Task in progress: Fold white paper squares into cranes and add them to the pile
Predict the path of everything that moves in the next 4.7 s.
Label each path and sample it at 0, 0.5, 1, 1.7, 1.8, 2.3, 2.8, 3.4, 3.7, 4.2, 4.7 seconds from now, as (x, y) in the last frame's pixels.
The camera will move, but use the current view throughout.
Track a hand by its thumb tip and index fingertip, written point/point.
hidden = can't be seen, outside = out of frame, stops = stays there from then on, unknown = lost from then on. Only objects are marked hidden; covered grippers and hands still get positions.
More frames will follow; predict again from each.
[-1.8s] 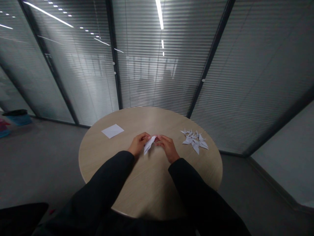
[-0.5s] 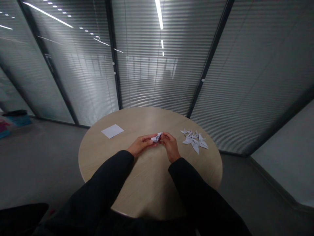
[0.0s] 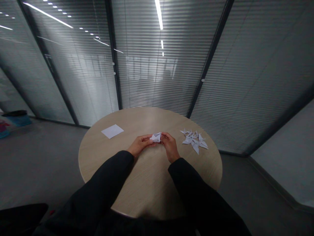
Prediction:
partly folded white origami paper: (156, 138) (152, 133) (152, 134) (153, 137) (154, 137) (155, 136) (156, 136) (157, 136) (155, 139) (153, 137) (153, 140)
left hand: (154, 141)/(156, 137) (151, 136)/(151, 133) (152, 135)/(154, 138) (151, 136)/(155, 141) (151, 135)/(155, 143) (150, 135)/(153, 139) (152, 136)/(154, 142) (150, 135)/(150, 133) (150, 134)/(152, 134) (149, 134)/(149, 128) (151, 142)/(153, 135)
right hand: (160, 135)/(159, 134) (157, 139)/(155, 134) (157, 136)/(154, 136) (157, 136)/(155, 139) (157, 136)/(156, 139) (159, 135)/(158, 138) (157, 137)/(156, 138) (158, 136)/(158, 139) (157, 137)/(157, 139) (159, 135)/(159, 129) (157, 141)/(156, 135)

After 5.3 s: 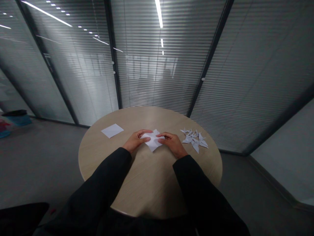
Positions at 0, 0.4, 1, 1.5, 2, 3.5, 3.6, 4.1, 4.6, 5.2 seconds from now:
partly folded white origami paper: (154, 140) (155, 133) (155, 136) (156, 134) (155, 136) (156, 133) (156, 134) (152, 135) (152, 139) (153, 140)
left hand: (151, 139)/(151, 132) (153, 138)/(147, 125) (150, 135)/(151, 133) (152, 138)/(154, 136) (151, 135)/(152, 134) (147, 133)/(146, 125) (152, 136)/(151, 129) (153, 137)/(153, 133) (146, 129)/(154, 135) (152, 135)/(153, 138)
right hand: (158, 140)/(157, 136) (159, 136)/(159, 130) (159, 135)/(159, 132) (157, 137)/(157, 133) (158, 136)/(157, 134) (161, 134)/(165, 128) (159, 135)/(163, 129) (159, 135)/(161, 129) (159, 135)/(159, 134) (158, 136)/(156, 134)

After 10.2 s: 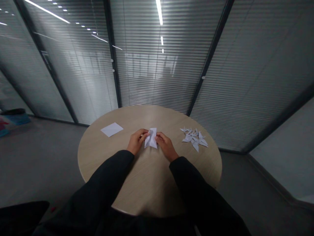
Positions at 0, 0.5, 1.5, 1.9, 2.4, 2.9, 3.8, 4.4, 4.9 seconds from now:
partly folded white origami paper: (152, 138) (153, 138) (156, 136) (152, 132) (153, 132) (153, 133) (154, 134) (151, 129) (150, 132)
left hand: (149, 133)/(150, 134) (150, 135)/(150, 126) (154, 140)/(153, 137) (150, 133)/(146, 132) (151, 136)/(148, 134) (153, 139)/(149, 134) (152, 141)/(151, 134) (148, 133)/(148, 133) (147, 137)/(150, 135)
right hand: (155, 137)/(154, 138) (156, 136)/(156, 138) (159, 135)/(162, 134) (156, 137)/(159, 131) (156, 135)/(157, 135) (153, 139)/(157, 134) (153, 141)/(157, 134) (157, 136)/(161, 131) (158, 135)/(157, 132)

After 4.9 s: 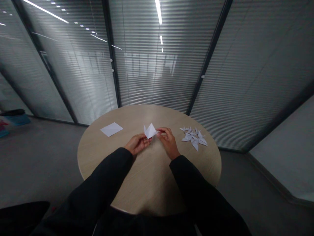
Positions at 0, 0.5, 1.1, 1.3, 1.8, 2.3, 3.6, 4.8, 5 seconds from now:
partly folded white origami paper: (150, 132) (150, 136) (154, 138) (154, 137) (152, 135) (153, 137) (152, 136) (153, 140) (153, 140)
left hand: (147, 136)/(149, 134) (147, 135)/(151, 138) (150, 135)/(153, 137) (151, 135)/(152, 135) (149, 132)/(148, 132) (154, 139)/(153, 135) (152, 139)/(154, 136) (154, 140)/(156, 142) (154, 140)/(156, 143)
right hand: (157, 134)/(157, 131) (151, 139)/(152, 141) (152, 141)/(154, 131) (153, 139)/(157, 128) (153, 138)/(155, 129) (156, 135)/(158, 131) (152, 138)/(153, 137) (156, 136)/(155, 137) (156, 136)/(154, 137)

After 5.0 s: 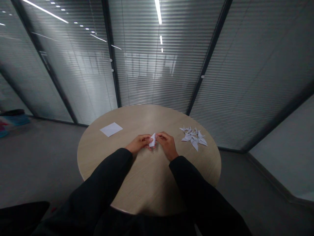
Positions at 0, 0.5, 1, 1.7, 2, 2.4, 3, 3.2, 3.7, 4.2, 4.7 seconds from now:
partly folded white origami paper: (153, 140) (152, 141) (151, 137) (152, 138) (151, 138) (148, 136) (148, 136) (147, 136) (147, 136) (147, 135) (149, 139)
left hand: (154, 140)/(155, 143) (153, 141)/(154, 144) (153, 139)/(153, 139) (153, 140)/(154, 140) (154, 140)/(154, 140) (149, 133)/(147, 133) (151, 134)/(151, 133) (150, 133)/(150, 133) (150, 133)/(150, 133) (151, 134)/(153, 134) (154, 138)/(153, 143)
right hand: (156, 136)/(154, 138) (155, 136)/(155, 139) (151, 138)/(152, 136) (153, 137)/(153, 137) (154, 136)/(155, 137) (153, 137)/(153, 141) (151, 141)/(149, 146) (148, 144)/(148, 143) (149, 143)/(148, 140) (148, 142)/(147, 141) (154, 136)/(152, 136)

